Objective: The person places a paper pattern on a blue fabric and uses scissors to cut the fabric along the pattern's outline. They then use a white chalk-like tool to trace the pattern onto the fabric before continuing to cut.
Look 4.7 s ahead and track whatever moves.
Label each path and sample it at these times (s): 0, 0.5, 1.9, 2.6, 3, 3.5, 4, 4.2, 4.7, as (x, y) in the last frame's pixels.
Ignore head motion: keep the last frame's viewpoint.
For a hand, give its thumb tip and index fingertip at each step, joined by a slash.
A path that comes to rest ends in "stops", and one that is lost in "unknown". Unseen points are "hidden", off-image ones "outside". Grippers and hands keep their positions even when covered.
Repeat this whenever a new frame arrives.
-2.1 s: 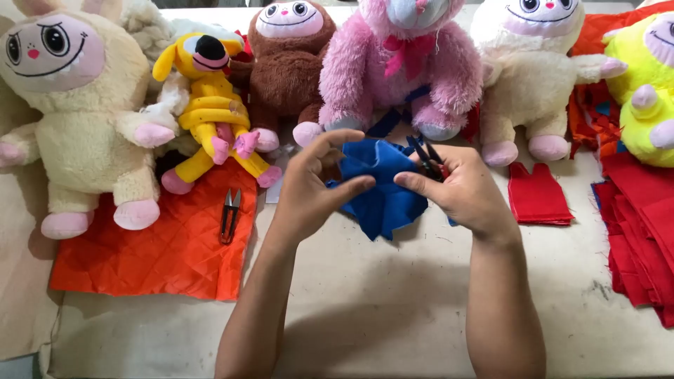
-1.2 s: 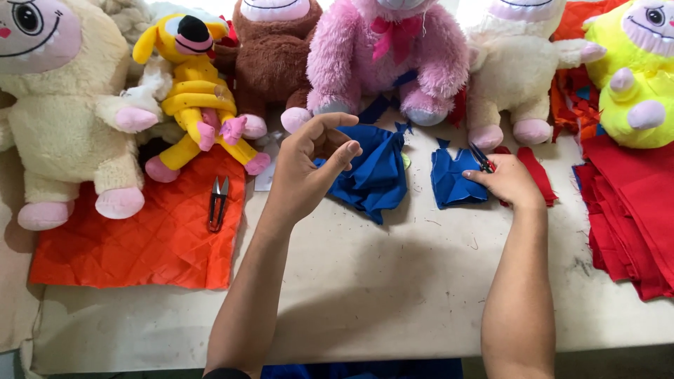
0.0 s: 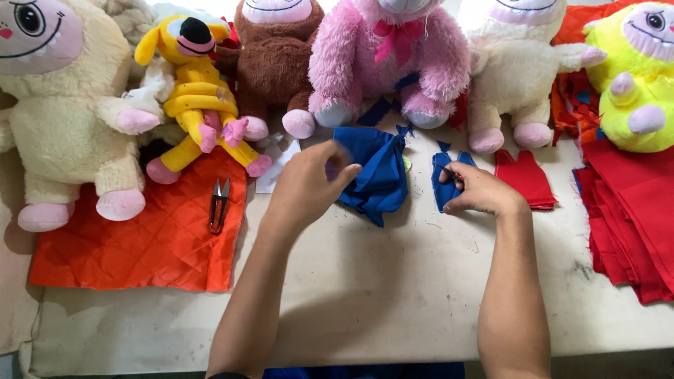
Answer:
large blue fabric: (375, 172) (367, 171) (359, 200) (385, 210) (390, 230) (383, 309) (384, 323) (379, 324) (401, 318)
small blue fabric cutout: (450, 179) (473, 210) stops
red-handled thread snips: (453, 175) (428, 147) (452, 172) (445, 147) (427, 207) (422, 188) (417, 173) (403, 165) (398, 172)
left hand: (356, 167)/(346, 165) (343, 141)/(353, 137) (280, 124)/(277, 86) (387, 162)/(384, 161) (374, 200)/(382, 157) (321, 216)/(294, 192) (316, 205)/(295, 160) (391, 263)/(383, 202) (277, 184)/(266, 182)
right hand: (443, 212)/(440, 185) (398, 162)/(408, 135) (422, 197)/(412, 188) (399, 148)/(406, 138) (406, 235)/(398, 220) (400, 192)/(406, 189) (409, 185)/(417, 168) (396, 173)/(411, 160) (391, 173)/(410, 153)

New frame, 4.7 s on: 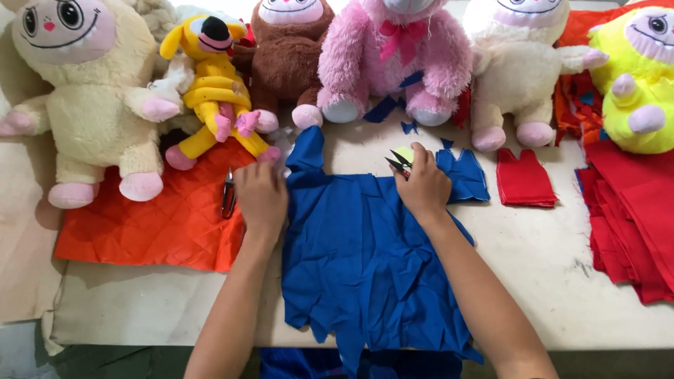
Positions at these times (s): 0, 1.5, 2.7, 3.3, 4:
large blue fabric: (371, 255) (371, 255) (369, 261) (347, 273) (346, 260)
red-handled thread snips: (401, 165) (433, 166) (495, 155) (486, 153) (470, 157)
white paper pattern: hidden (393, 187) (469, 142) (450, 156) (430, 167)
left hand: (285, 172)/(275, 170) (374, 189)/(368, 199) (365, 275)/(347, 209) (427, 215)/(402, 199) (388, 225)/(362, 169)
right hand: (394, 166)/(413, 147) (425, 169)/(411, 162) (483, 137)/(478, 153) (463, 145)/(469, 146) (435, 155)/(442, 156)

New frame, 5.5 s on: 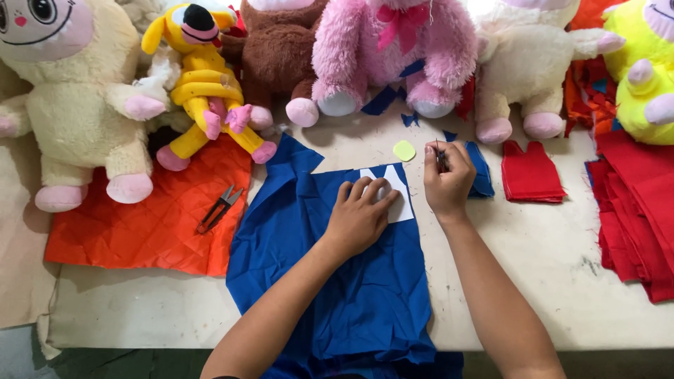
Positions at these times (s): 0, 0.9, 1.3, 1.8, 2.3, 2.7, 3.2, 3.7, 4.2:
red-handled thread snips: (439, 159) (430, 163) (427, 164) (415, 165) (430, 162) (430, 162) (409, 163) (412, 146) (410, 151)
right hand: (431, 147)/(428, 148) (420, 152)/(418, 151) (421, 154)/(417, 153) (407, 156)/(406, 155) (422, 150)/(419, 150) (421, 151)/(420, 151) (409, 169)/(410, 151) (400, 163)/(412, 152) (403, 159)/(400, 154)

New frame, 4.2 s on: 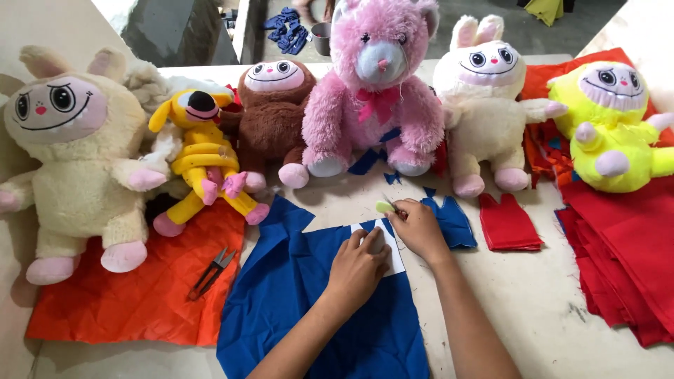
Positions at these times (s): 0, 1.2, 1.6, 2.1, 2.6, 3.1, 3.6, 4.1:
red-handled thread snips: (395, 207) (403, 226) (393, 221) (393, 217) (404, 202) (402, 204) (387, 211) (373, 215)
pale yellow tailor's chalk: (384, 207) (394, 229) (389, 223) (387, 220) (387, 207) (384, 209) (373, 211) (360, 217)
right hand: (388, 215)/(386, 210) (398, 236)/(395, 231) (391, 228)/(390, 225) (391, 223)/(390, 222) (388, 208)/(388, 209) (385, 212)/(387, 216) (375, 212)/(377, 212) (367, 221)/(364, 219)

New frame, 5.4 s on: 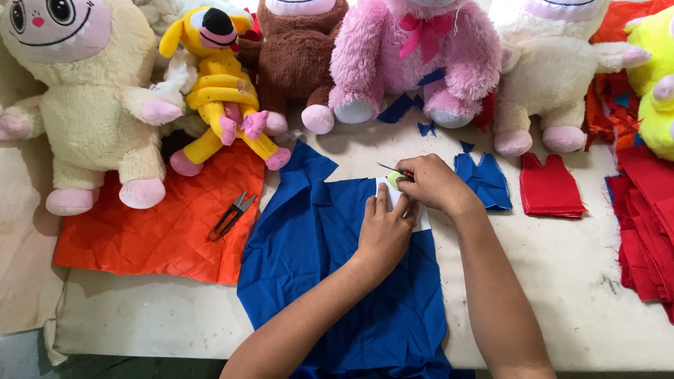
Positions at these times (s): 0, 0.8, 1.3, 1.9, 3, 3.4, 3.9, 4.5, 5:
red-handled thread snips: (401, 173) (404, 172) (402, 173) (405, 170) (412, 164) (415, 164) (418, 160) (405, 173) (411, 161)
pale yellow tailor's chalk: (396, 180) (399, 180) (395, 181) (396, 178) (403, 171) (404, 172) (403, 174) (406, 98) (406, 98)
small chalk fragment: hidden hidden hidden hidden hidden hidden (394, 190) (394, 190) (401, 178)
right hand: (402, 183)/(403, 184) (415, 179)/(407, 182) (414, 182)/(399, 182) (413, 179)/(403, 184) (425, 168)/(414, 173) (412, 171)/(408, 174) (416, 171)/(414, 157) (396, 193)/(395, 181) (404, 173)/(402, 164)

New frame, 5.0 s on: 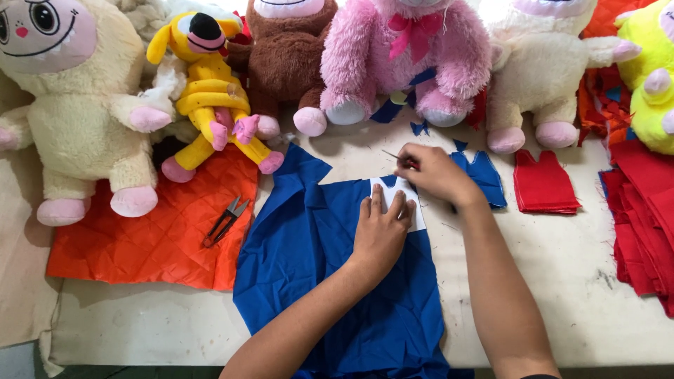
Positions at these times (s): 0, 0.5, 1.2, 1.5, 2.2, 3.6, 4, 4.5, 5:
red-handled thread snips: (404, 161) (423, 149) (397, 171) (397, 165) (402, 155) (430, 212) (388, 243) (386, 245) (417, 232)
small chalk fragment: (395, 179) (404, 164) hidden hidden hidden (410, 215) hidden hidden hidden
right hand: (398, 174)/(396, 165) (404, 167)/(404, 160) (396, 184)/(398, 185) (395, 181)/(402, 182) (397, 166)/(405, 171) (417, 218)/(410, 209) (386, 244)/(382, 237) (389, 247)/(387, 239) (420, 237)/(418, 233)

